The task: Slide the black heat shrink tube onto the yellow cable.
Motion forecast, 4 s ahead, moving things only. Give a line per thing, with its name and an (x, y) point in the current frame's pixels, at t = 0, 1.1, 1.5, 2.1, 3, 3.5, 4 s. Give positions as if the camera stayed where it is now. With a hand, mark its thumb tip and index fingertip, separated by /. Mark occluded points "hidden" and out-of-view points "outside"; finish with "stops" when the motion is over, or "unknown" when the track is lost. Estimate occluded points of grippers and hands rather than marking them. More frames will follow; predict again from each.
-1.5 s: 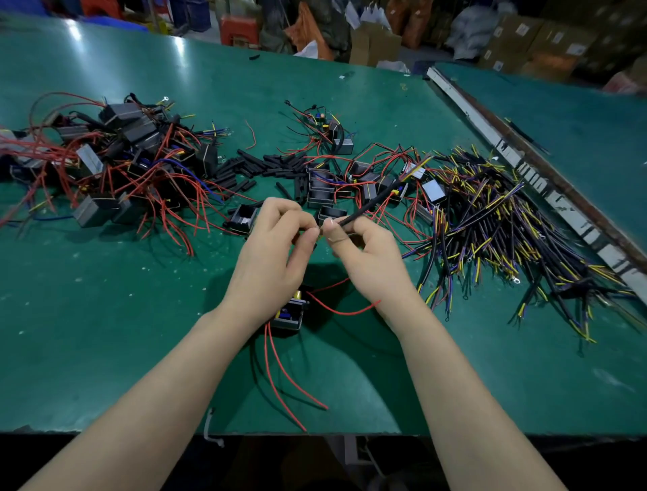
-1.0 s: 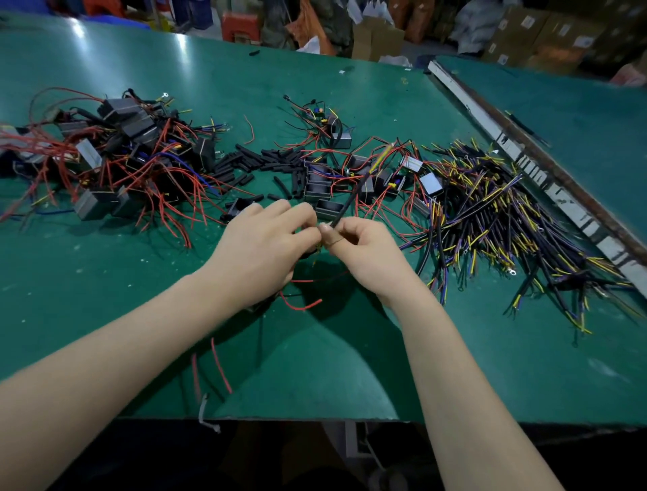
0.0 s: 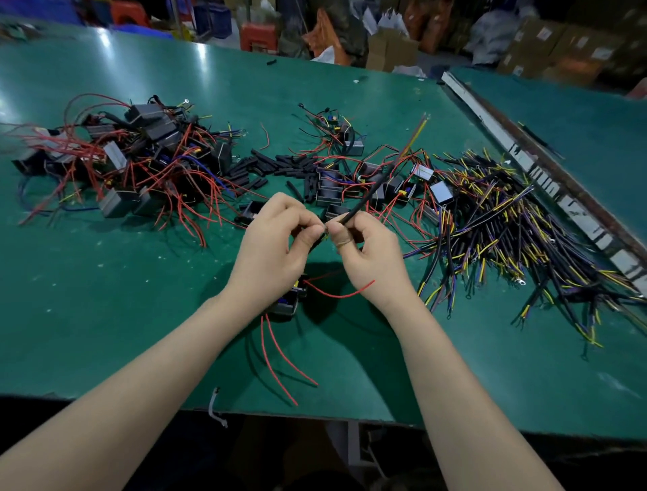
black box component with red wires: (284, 302) (286, 274) (285, 284) (277, 287) (277, 280) (268, 283) (271, 284)
black sleeved cable with yellow and purple wires: (374, 188) (378, 178) (395, 181) (392, 189) (400, 193) stops
left hand: (312, 225)/(312, 226) (310, 233)/(314, 222) (319, 229)/(317, 220) (318, 213)/(322, 216) (308, 230)/(312, 237) (320, 218)/(319, 209) (318, 223)/(312, 220)
right hand: (330, 221)/(330, 232) (339, 216)/(340, 226) (349, 201)/(341, 204) (352, 208)/(356, 198) (354, 203)/(359, 201) (352, 205)/(356, 201) (346, 206)/(353, 202)

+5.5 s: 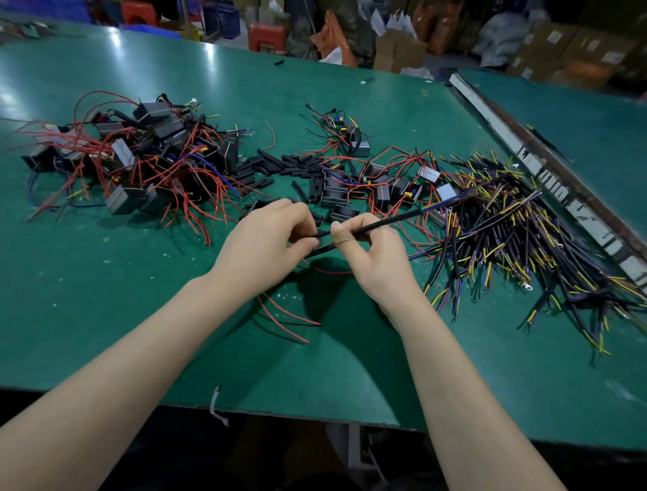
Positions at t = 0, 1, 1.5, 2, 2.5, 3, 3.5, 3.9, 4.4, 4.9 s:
black box component with red wires: (265, 278) (272, 279) (268, 277) (261, 272) (262, 271) (253, 269) (253, 265) (252, 267) (245, 277) (244, 277)
black sleeved cable with yellow and purple wires: (394, 219) (385, 222) (374, 224) (389, 204) (391, 211) (382, 218) (372, 223) (366, 227) (363, 232) (383, 222)
black heat shrink tube: (320, 234) hidden hidden (318, 231) (315, 233) (311, 235) (308, 240) (313, 245) (315, 242) (318, 241)
left hand: (317, 241)/(310, 233) (322, 227)/(319, 230) (326, 237)/(322, 238) (324, 233)/(320, 227) (324, 230)/(319, 228) (316, 240)/(310, 235) (312, 222)/(313, 224) (311, 238)/(309, 238) (316, 242)/(314, 237) (314, 241)/(315, 240)
right hand: (334, 224)/(335, 235) (333, 219)/(332, 216) (332, 230)/(331, 237) (339, 214)/(348, 211) (335, 216)/(328, 229) (326, 231)/(325, 240) (327, 239)/(324, 243) (328, 239)/(325, 244) (331, 237)/(332, 241) (326, 240)/(329, 247)

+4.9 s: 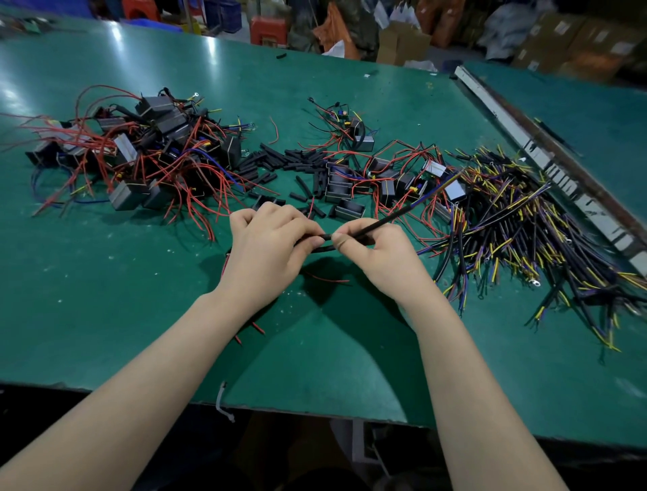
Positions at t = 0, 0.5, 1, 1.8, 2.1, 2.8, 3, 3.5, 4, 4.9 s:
black box component with red wires: (249, 273) (245, 271) (247, 273) (254, 275) (253, 272) (239, 266) (239, 264) (236, 266) (249, 265) (252, 267)
black sleeved cable with yellow and purple wires: (389, 218) (391, 222) (391, 203) (393, 231) (385, 235) (376, 244) (383, 235) (375, 242) (399, 214) (396, 216)
black heat shrink tube: (322, 237) (316, 234) hidden hidden hidden (306, 238) (304, 238) (309, 236) (332, 219) (332, 224)
left hand: (319, 237)/(319, 236) (314, 232)/(313, 233) (322, 235)/(323, 230) (319, 225)/(319, 226) (321, 234)/(319, 228) (310, 244)/(311, 233) (305, 244)/(307, 235) (308, 240)/(309, 234) (315, 222)/(314, 220) (322, 230)/(323, 227)
right hand: (331, 236)/(334, 243) (331, 224)/(328, 229) (343, 207)/(344, 214) (331, 233)/(330, 230) (333, 235)/(330, 235) (327, 247)/(322, 246) (322, 242)/(318, 244) (324, 236)/(321, 237) (349, 208)/(342, 217) (341, 215)/(334, 220)

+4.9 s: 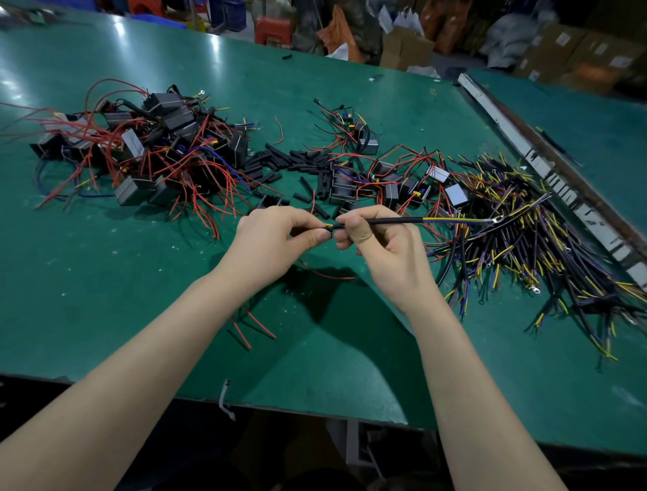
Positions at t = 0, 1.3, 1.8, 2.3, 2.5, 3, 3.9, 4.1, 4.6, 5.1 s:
black box component with red wires: (257, 266) (249, 264) (244, 274) (247, 274) (247, 274) (254, 277) (272, 275) (280, 275) (294, 273) (288, 280)
black sleeved cable with yellow and purple wires: (402, 220) (396, 222) (396, 222) (396, 216) (395, 217) (393, 212) (411, 207) (416, 205) (417, 205) (410, 197)
black heat shrink tube: (339, 226) (335, 227) (332, 230) (332, 229) (331, 231) (332, 229) (317, 226) (323, 224) (328, 219) (320, 224)
left hand: (328, 231)/(329, 228) (315, 229)/(310, 231) (314, 233)/(310, 231) (320, 232)/(317, 230) (320, 238)/(312, 234) (324, 233)/(319, 230) (324, 242)/(305, 202) (330, 238)/(309, 208) (338, 227)/(312, 202) (347, 220)/(311, 200)
right hand: (348, 217)/(341, 222) (342, 218)/(335, 223) (341, 220)/(334, 225) (344, 218)/(347, 226) (341, 219)/(344, 226) (347, 210)/(348, 221) (351, 213)/(365, 210) (359, 208)/(373, 206) (363, 206)/(377, 210) (355, 215)/(363, 207)

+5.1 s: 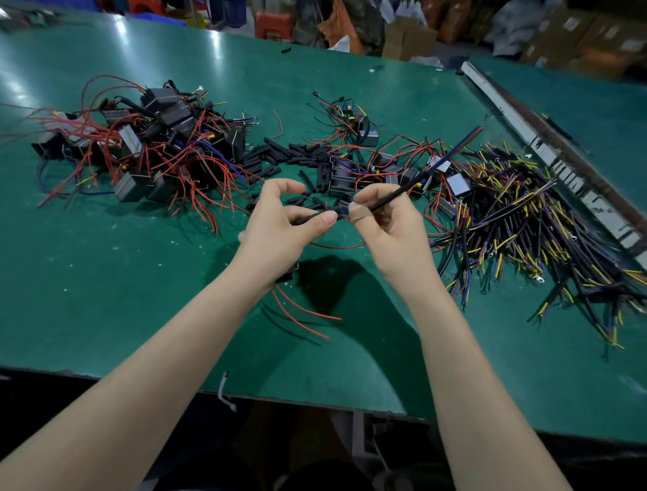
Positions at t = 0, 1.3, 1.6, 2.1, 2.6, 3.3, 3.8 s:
black box component with red wires: (285, 272) (280, 265) (292, 265) (295, 267) (276, 262) (262, 260) (274, 259)
black sleeved cable with yellow and purple wires: (406, 186) (397, 200) (404, 203) (408, 202) (402, 196) (400, 210) (406, 203)
left hand: (342, 210)/(306, 191) (328, 204)/(330, 213) (323, 204)/(327, 213) (324, 208)/(326, 216) (330, 220)/(333, 216) (320, 224)/(319, 221) (306, 213)/(307, 229)
right hand: (352, 206)/(359, 197) (346, 205)/(354, 207) (336, 218)/(333, 224) (342, 212)/(344, 212) (338, 217)/(337, 214) (332, 222)/(329, 215) (344, 209)/(336, 211)

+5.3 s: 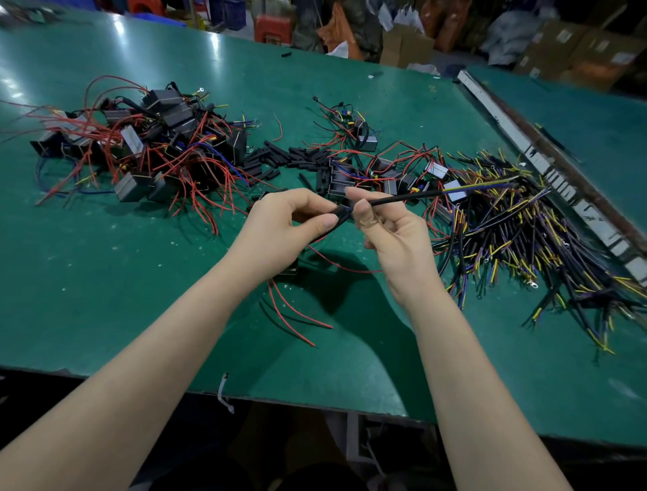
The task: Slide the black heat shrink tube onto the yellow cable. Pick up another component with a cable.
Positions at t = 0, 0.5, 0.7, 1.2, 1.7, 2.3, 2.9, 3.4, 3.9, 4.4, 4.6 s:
black box component with red wires: (285, 266) (276, 260) (282, 262) (249, 266) (258, 276) (164, 84) (159, 82) stops
black sleeved cable with yellow and purple wires: (417, 195) (410, 201) (415, 198) (400, 201) (397, 189) (231, 15) hidden hidden hidden hidden hidden
left hand: (333, 219)/(337, 212) (337, 225)/(334, 216) (332, 217)/(318, 189) (340, 229)/(334, 220) (329, 211)/(331, 210) (209, 34)/(187, 25) (260, 124)/(262, 100) (359, 205)/(364, 190) (336, 207)/(326, 179) (337, 208)/(334, 184) (335, 207)/(337, 190)
right hand: (356, 199)/(346, 193) (349, 205)/(333, 212) (358, 204)/(346, 212) (342, 216)/(332, 221) (353, 201)/(349, 201) (341, 214)/(336, 213) (345, 218)/(341, 214) (356, 220)/(353, 210) (365, 216)/(363, 207) (385, 190)/(378, 179) (402, 188)/(408, 173)

